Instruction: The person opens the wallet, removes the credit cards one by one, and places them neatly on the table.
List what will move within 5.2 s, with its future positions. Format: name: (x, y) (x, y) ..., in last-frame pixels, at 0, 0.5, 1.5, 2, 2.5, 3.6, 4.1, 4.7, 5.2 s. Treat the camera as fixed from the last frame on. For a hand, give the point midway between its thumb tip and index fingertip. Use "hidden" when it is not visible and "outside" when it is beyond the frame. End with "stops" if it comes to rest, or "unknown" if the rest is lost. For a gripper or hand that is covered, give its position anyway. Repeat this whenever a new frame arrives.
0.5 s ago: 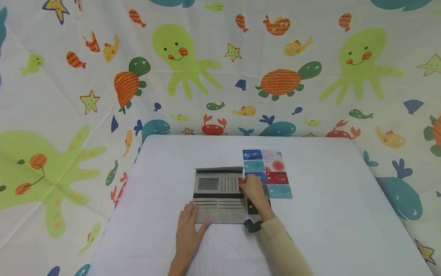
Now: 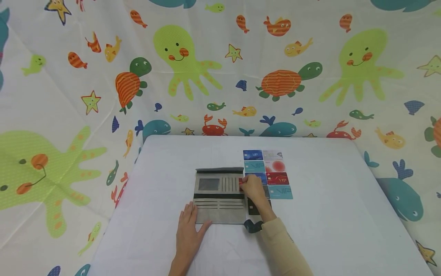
red VIP card: (241, 184) (241, 184) (241, 185) (241, 185) (241, 185) (243, 184) (244, 184) (247, 183) (252, 182)
right hand: (238, 185) (237, 185) (238, 183) (236, 182) (237, 182) (242, 181) (240, 181) (247, 180) (255, 178)

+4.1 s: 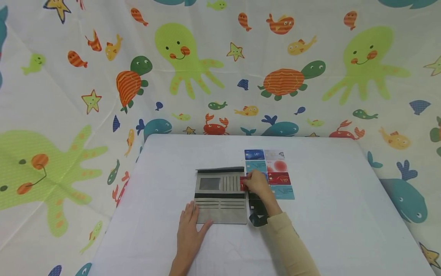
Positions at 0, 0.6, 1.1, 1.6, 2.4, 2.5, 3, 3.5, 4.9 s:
red VIP card: (245, 184) (248, 183) (253, 182) (260, 178) (275, 189) (276, 192) (284, 201) (286, 207) (284, 207)
right hand: (242, 181) (249, 180) (257, 178) (266, 177) (283, 190) (284, 193) (292, 204) (295, 210) (294, 213)

